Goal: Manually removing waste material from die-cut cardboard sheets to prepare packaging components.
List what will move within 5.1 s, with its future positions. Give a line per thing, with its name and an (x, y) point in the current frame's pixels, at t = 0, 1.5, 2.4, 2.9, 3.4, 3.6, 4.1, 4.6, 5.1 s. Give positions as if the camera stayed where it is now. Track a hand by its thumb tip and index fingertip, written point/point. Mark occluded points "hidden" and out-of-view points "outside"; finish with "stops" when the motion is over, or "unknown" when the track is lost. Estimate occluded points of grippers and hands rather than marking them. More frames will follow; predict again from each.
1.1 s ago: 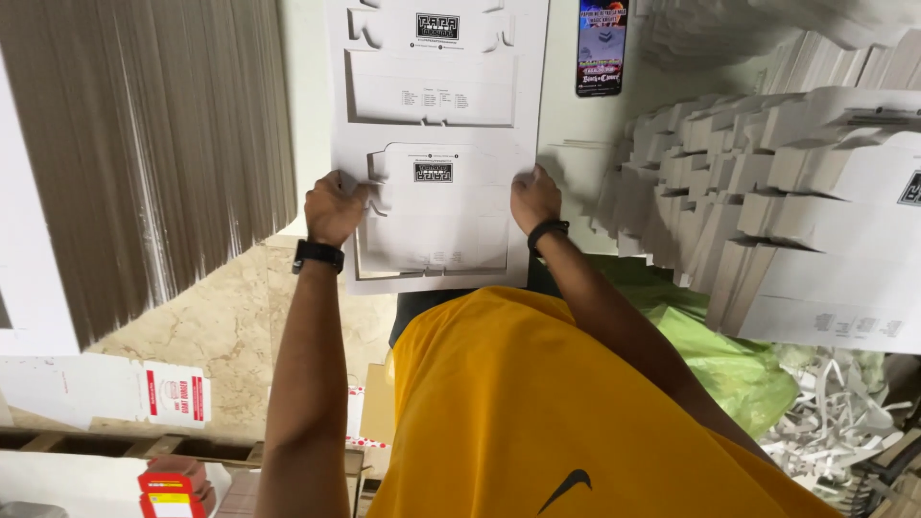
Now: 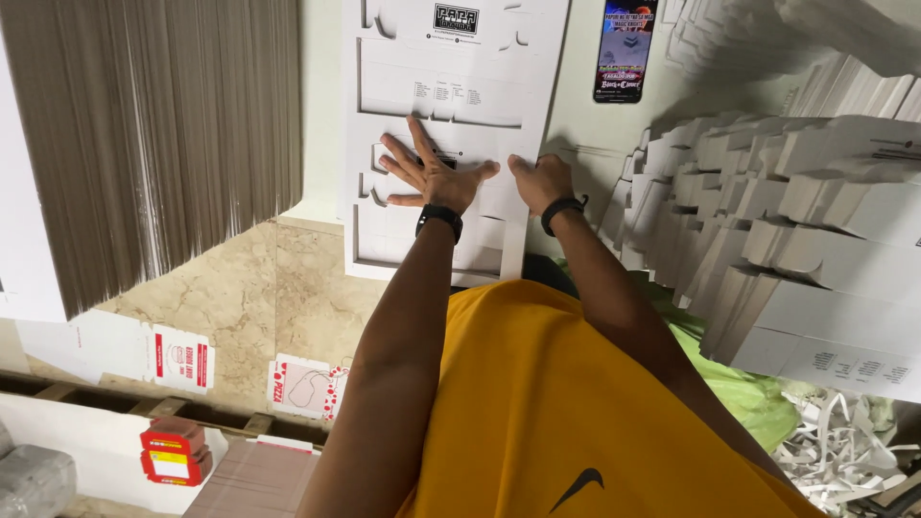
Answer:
left hand: (497, 170)/(408, 117) (497, 164)/(406, 114) (492, 167)/(410, 114) (507, 200)/(434, 126) (509, 199)/(434, 126) (509, 199)/(433, 127) (507, 197)/(432, 126) (503, 197)/(431, 125) (494, 190)/(430, 124)
right hand: (513, 160)/(522, 184) (498, 152)/(524, 179) (520, 194)/(536, 191) (525, 193)/(537, 193) (523, 195)/(537, 199) (521, 196)/(534, 202) (518, 197)/(536, 202) (494, 205)/(518, 225) (491, 216)/(511, 232)

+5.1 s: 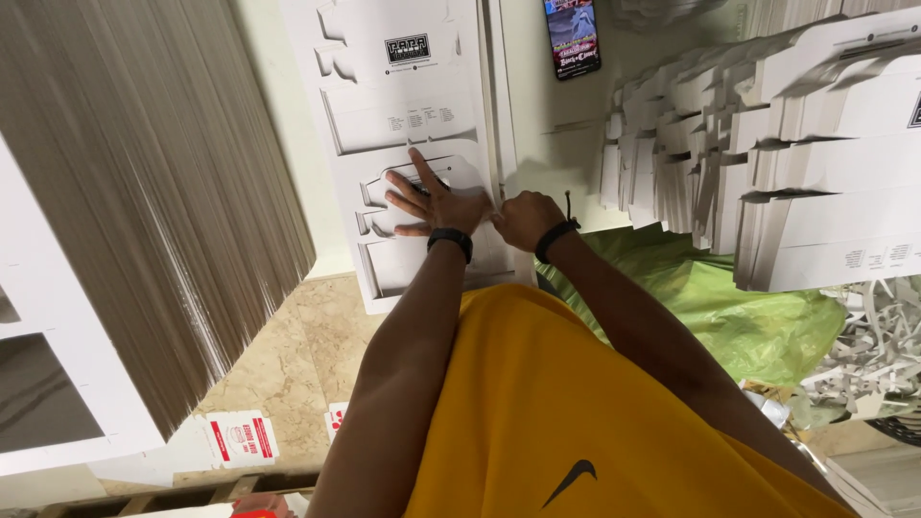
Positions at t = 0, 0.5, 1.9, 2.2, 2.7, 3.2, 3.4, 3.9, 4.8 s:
left hand: (488, 194)/(410, 154) (483, 202)/(408, 158) (493, 243)/(444, 162) (486, 239)/(440, 160) (471, 175)/(395, 157) (472, 180)/(397, 158) (471, 179)/(397, 156) (469, 179)/(400, 159) (369, 179)/(351, 147)
right hand: (492, 219)/(514, 227) (484, 223)/(509, 233) (514, 176)/(497, 208) (498, 182)/(511, 190) (486, 189)/(501, 188) (494, 152)/(505, 172) (498, 148)/(485, 179) (498, 146)/(496, 175) (480, 176)/(483, 167)

